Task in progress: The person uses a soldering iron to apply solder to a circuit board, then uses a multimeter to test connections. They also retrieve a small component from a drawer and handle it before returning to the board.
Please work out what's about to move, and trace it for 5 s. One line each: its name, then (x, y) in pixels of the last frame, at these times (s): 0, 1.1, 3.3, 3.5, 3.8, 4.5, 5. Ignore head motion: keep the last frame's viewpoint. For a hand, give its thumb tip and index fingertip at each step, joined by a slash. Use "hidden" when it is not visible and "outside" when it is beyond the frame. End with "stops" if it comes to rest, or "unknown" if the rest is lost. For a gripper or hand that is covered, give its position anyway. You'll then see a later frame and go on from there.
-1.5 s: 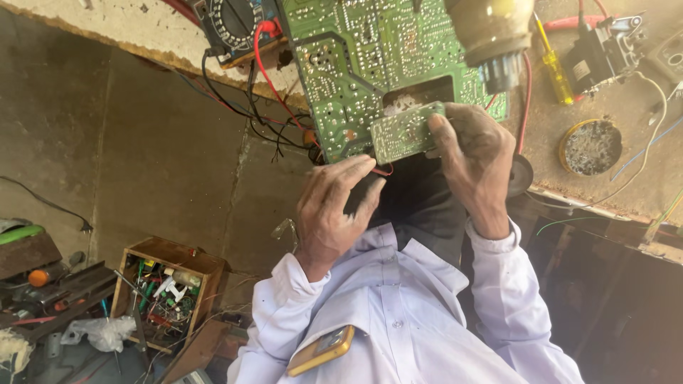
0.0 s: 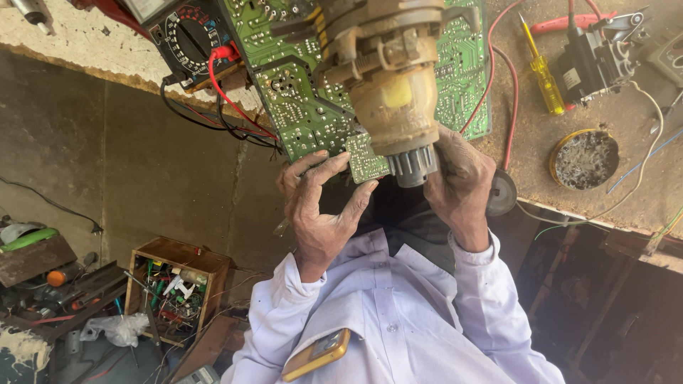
small green circuit board: (370, 157) (399, 183) (380, 194) (383, 198) (386, 201) (384, 189) (378, 189)
red and black soldering iron: hidden hidden hidden hidden outside (622, 276) (617, 283)
left hand: (372, 187)/(344, 159) (390, 213)/(358, 168) (370, 223)/(340, 183) (370, 225)/(342, 189) (375, 228)/(349, 195) (377, 218)/(350, 181) (364, 219)/(335, 181)
right hand: (426, 144)/(425, 123) (652, 268)/outside unknown

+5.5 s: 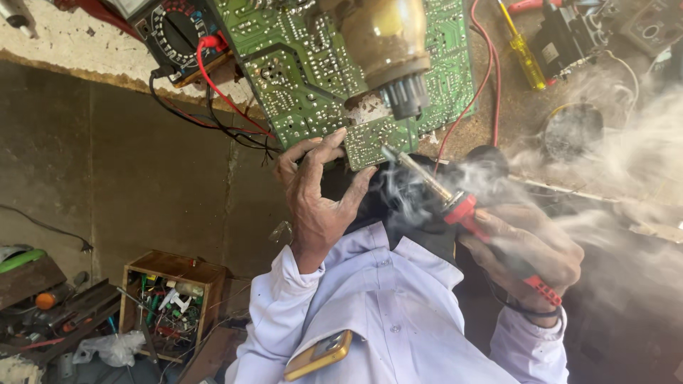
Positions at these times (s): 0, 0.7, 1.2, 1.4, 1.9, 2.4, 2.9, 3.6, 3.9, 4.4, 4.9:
red and black soldering iron: (470, 219) (459, 213) (463, 208) (462, 207) (467, 207) (479, 180) (484, 175) (461, 213) (487, 222) (452, 219) (450, 219)
right hand: (466, 236)/(484, 214) (454, 229)/(470, 206) (459, 218)/(477, 198) (463, 216)/(477, 194) (464, 217)/(483, 197) (495, 183)/(486, 178) (496, 173)/(492, 169) (458, 226)/(473, 206) (478, 227)/(500, 210) (448, 231)/(464, 213) (445, 230)/(461, 214)

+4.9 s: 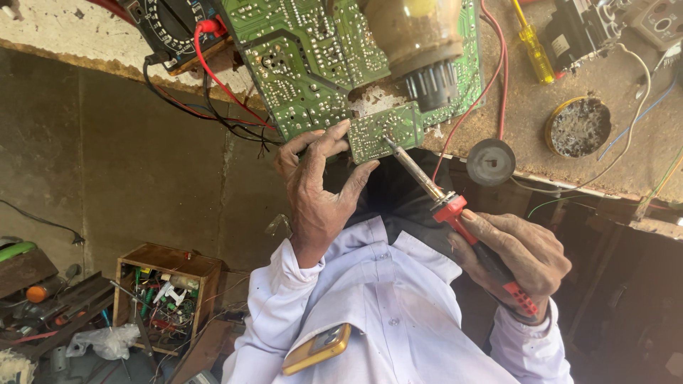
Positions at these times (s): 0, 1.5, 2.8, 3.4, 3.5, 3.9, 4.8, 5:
red and black soldering iron: (458, 219) (466, 218) (467, 211) (476, 212) (478, 212) (477, 207) (478, 212) (474, 217)
right hand: (452, 230)/(470, 214) (459, 230)/(478, 211) (460, 223)/(482, 206) (466, 222)/(489, 206) (469, 223)/(493, 205) (469, 219)/(493, 201) (471, 225)/(494, 206) (467, 230)/(490, 211)

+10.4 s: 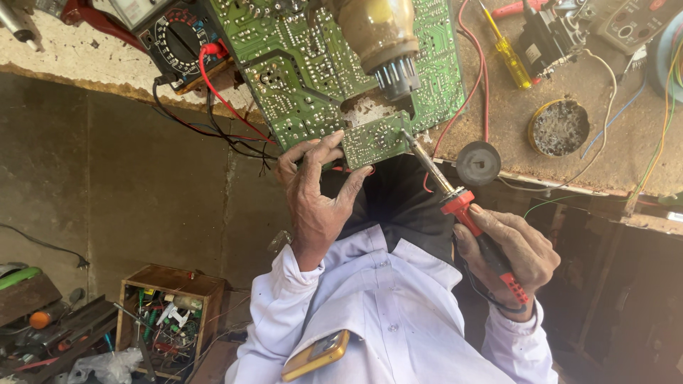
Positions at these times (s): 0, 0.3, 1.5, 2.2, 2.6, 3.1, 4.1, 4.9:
small green circuit board: (377, 140) (377, 140) (376, 141) (373, 142) (374, 142) (370, 145) (367, 153) (354, 152)
red and black soldering iron: (463, 212) (464, 213) (445, 209) (447, 202) (444, 206) (490, 225) (642, 237) (642, 200)
left hand: (370, 171)/(339, 132) (370, 171)/(339, 132) (369, 173)/(337, 133) (367, 173)/(335, 134) (369, 175)/(335, 133) (361, 174)/(329, 139) (367, 184)/(333, 151) (356, 177)/(324, 146)
right hand: (455, 225)/(478, 208) (456, 224)/(478, 209) (438, 222)/(459, 205) (439, 222)/(455, 199) (437, 221)/(455, 200) (503, 240)/(509, 221) (627, 245)/(658, 235) (637, 208)/(647, 192)

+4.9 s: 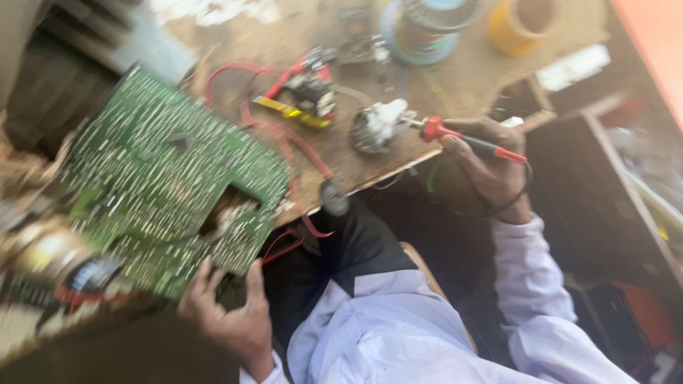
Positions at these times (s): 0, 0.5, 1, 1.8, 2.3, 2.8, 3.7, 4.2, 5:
small green circuit board: (237, 245) hidden hidden (249, 223) (249, 223) (248, 224) (241, 239) (245, 233) (241, 229)
red and black soldering iron: (448, 133) (417, 203) (334, 247) (336, 238) (330, 245) (329, 252) (327, 258) (341, 248) (326, 252)
right hand: (450, 141)/(447, 127) (422, 224)/(427, 198) (343, 269)/(341, 244) (341, 249)/(338, 225) (334, 256)/(333, 234) (333, 262)/(330, 243) (324, 273)/(324, 249) (344, 260)/(343, 241) (329, 262)/(328, 242)

